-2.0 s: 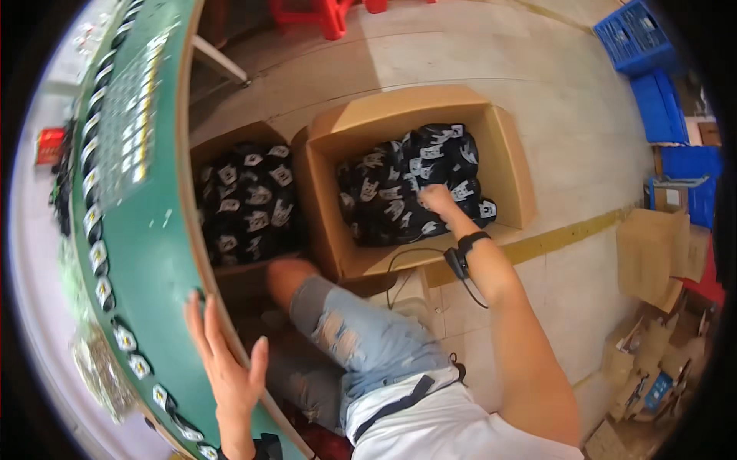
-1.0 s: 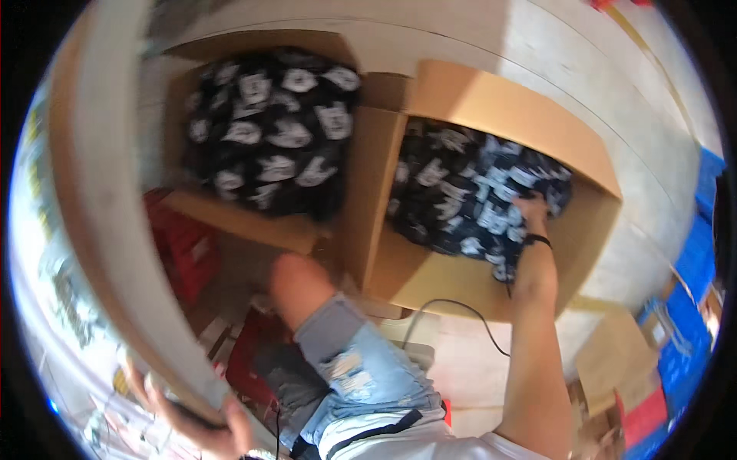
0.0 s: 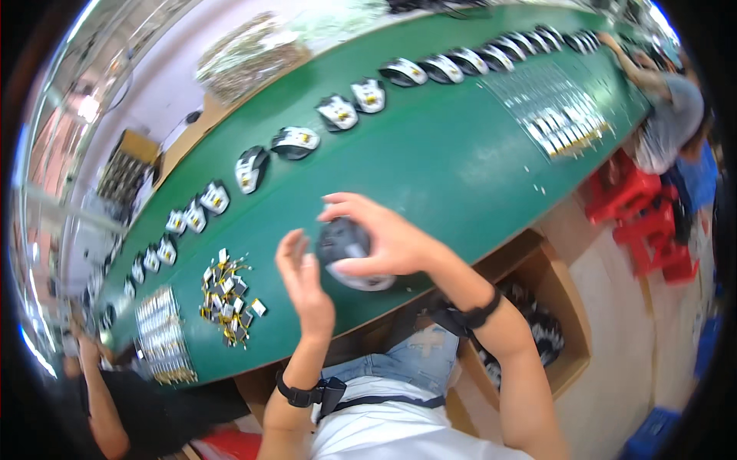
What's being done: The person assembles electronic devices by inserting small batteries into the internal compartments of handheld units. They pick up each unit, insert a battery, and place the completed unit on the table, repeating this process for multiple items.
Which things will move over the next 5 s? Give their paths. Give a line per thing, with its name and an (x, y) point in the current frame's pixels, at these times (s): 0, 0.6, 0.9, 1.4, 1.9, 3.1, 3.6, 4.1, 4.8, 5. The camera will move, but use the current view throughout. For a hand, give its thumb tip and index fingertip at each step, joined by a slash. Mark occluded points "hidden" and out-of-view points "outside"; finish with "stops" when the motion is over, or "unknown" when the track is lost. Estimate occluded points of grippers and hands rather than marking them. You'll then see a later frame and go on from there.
black and white computer mouse: (343, 242) (333, 218) stops
black and white computer mouse: (366, 277) (314, 238) stops
black and white computer mouse: hidden hidden hidden hidden hidden (521, 194) (387, 189) (373, 197) stops
black and white computer mouse: hidden hidden hidden hidden hidden (519, 264) (356, 257) stops
left hand: (307, 255)/(296, 233) (429, 285)/(441, 242) (465, 254)/(483, 200) (482, 247)/(480, 186) (500, 251)/(487, 181) (468, 300)/(480, 263) (377, 299)/(384, 274) (384, 315)/(397, 287) (375, 318)/(393, 287) (375, 318)/(390, 286)
right hand: (345, 273)/(328, 217) (509, 324)/(506, 327) (479, 356)/(486, 351) (458, 350)/(475, 335) (460, 353)/(469, 336) (532, 217)/(527, 181) (404, 186)/(422, 167) (444, 258)/(451, 264) (436, 241)/(438, 252) (453, 246)/(449, 253)

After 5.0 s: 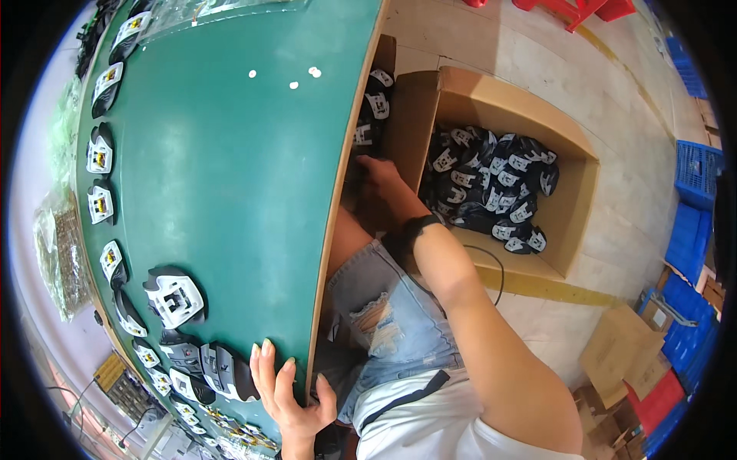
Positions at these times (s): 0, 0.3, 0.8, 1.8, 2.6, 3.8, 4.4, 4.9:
black and white computer mouse: hidden hidden hidden (182, 341) (210, 350) stops
black and white computer mouse: hidden hidden hidden (242, 420) (229, 404) hidden hidden hidden
left hand: (314, 381)/(286, 360) (314, 381)/(288, 361) (314, 383)/(290, 366) (312, 429)/(302, 435) (245, 401)/(210, 400) (328, 318)/(213, 289) (314, 325)/(203, 307) (312, 328)/(205, 314)
right hand: (357, 156)/(362, 163) (359, 129)/(359, 140) (366, 108)/(361, 119) (185, 410)/(156, 347) (279, 388)/(264, 383) (518, 226)/(514, 202) (516, 226)/(513, 215) (517, 249)/(511, 223)

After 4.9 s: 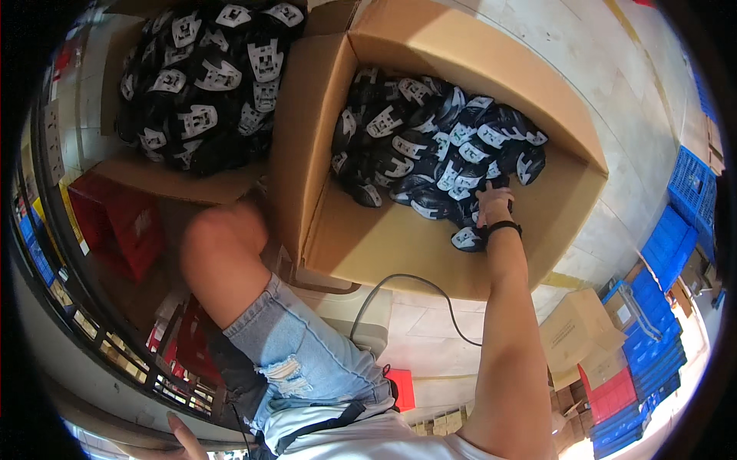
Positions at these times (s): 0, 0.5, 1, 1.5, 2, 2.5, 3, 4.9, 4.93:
black and white computer mouse: hidden hidden (499, 203) (511, 284) outside (106, 399) stops
black and white computer mouse: hidden hidden hidden (465, 256) outside outside outside outside outside
left hand: (174, 415)/(93, 420) (170, 413)/(94, 419) (166, 410)/(93, 405) (174, 395)/(97, 392) outside (242, 459)/(246, 454) outside outside/(159, 452) outside/(158, 452)
right hand: (482, 226)/(479, 190) (482, 213)/(486, 193) (480, 231)/(495, 212) (502, 302)/(506, 271) outside unknown

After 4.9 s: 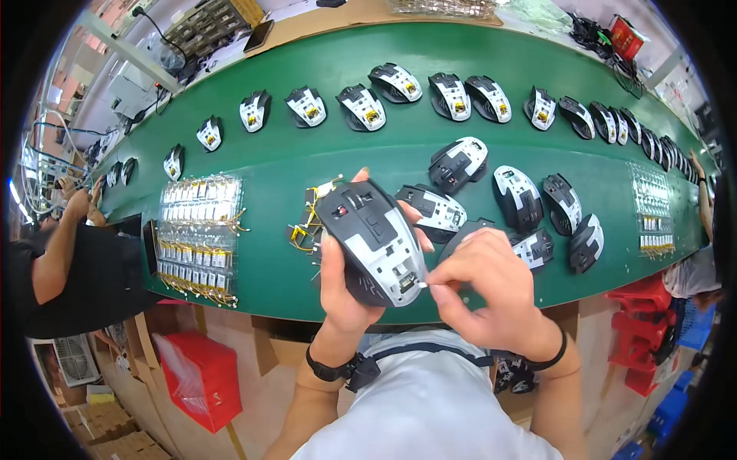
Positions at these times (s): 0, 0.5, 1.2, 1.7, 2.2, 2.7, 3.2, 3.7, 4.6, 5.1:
black and white computer mouse: (373, 243) (398, 229) (380, 231) (379, 235) (370, 229) (371, 230) (371, 231) (361, 267) (373, 272) (382, 268)
left hand: (313, 234)/(366, 172) (347, 205)/(394, 169) (331, 206)/(382, 176) (331, 209)/(379, 180) (322, 207)/(373, 178) (324, 208)/(371, 179) (320, 215)/(369, 176) (300, 236)/(368, 189) (327, 266)/(343, 188) (314, 260)/(374, 194)
right hand: (441, 285)/(442, 278) (457, 280)/(455, 263) (431, 270)/(432, 265) (428, 280)/(434, 273) (414, 269)/(415, 264) (413, 274)/(418, 267) (420, 287)/(408, 270) (410, 294)/(414, 296) (410, 306)/(404, 304) (414, 303)/(401, 302)

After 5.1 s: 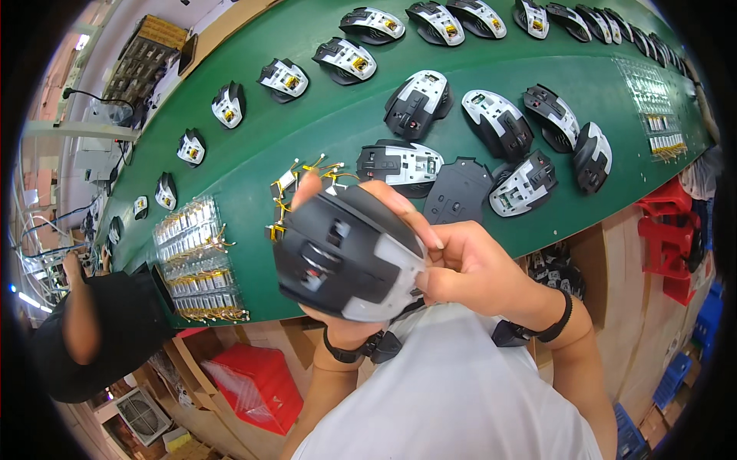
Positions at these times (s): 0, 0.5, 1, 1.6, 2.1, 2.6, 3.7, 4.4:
black and white computer mouse: (349, 254) (327, 224) (366, 196) (368, 190) (359, 181) (367, 189) (378, 188) (353, 186)
small silver battery with yellow wires: hidden (441, 290) (491, 226) (445, 205) (389, 227) (409, 204) (404, 212) (385, 194)
left hand: (270, 268)/(311, 168) (258, 253)/(288, 155) (302, 208)/(340, 132) (301, 189)/(351, 127) (302, 190)/(351, 134) (309, 201)/(343, 133) (321, 173)/(375, 132) (293, 192)/(342, 138)
right hand: (414, 275)/(400, 276) (449, 293)/(431, 254) (459, 248)/(456, 182) (448, 218)/(441, 173) (400, 256)/(406, 244) (411, 226)/(425, 186) (447, 234)/(442, 221) (431, 232)/(412, 208)

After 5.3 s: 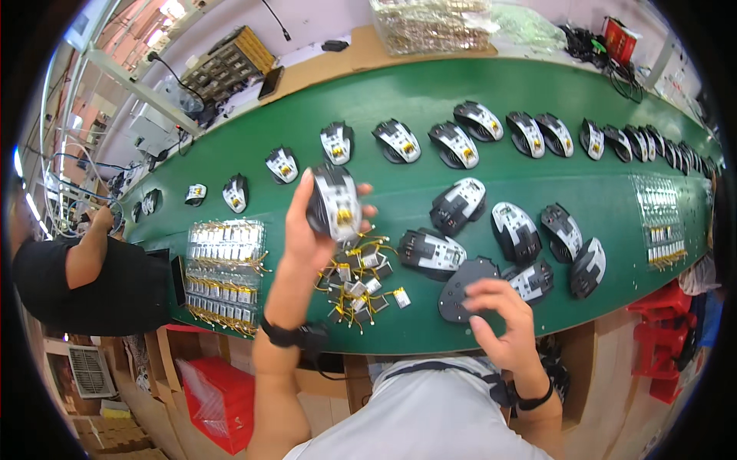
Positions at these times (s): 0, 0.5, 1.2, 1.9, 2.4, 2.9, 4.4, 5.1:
black and white computer mouse: (466, 289) (466, 289) (460, 300) (440, 308) (391, 327) (307, 338) (373, 227) (368, 290)
black and white computer mouse: (334, 202) (313, 148) (320, 150) stops
small silver battery with yellow wires: (341, 209) (315, 151) (318, 157) stops
small silver battery with yellow wires: (401, 298) (401, 298) (401, 298) (401, 298) (401, 298) (401, 298) (450, 261) hidden
left hand: (303, 175)/(348, 172) (305, 130)/(291, 137) (437, 291)/(463, 266) (396, 301)/(443, 285) (367, 348)/(369, 289) (285, 363)/(312, 289) (340, 238)/(405, 179) (332, 288)/(386, 252)
right hand: (476, 319)/(473, 304) (520, 326)/(525, 337) (487, 318)/(467, 289) (428, 329)/(424, 304) (407, 329)/(397, 314) (382, 334)/(383, 326) (450, 259)/(449, 259) (418, 329)/(405, 317)

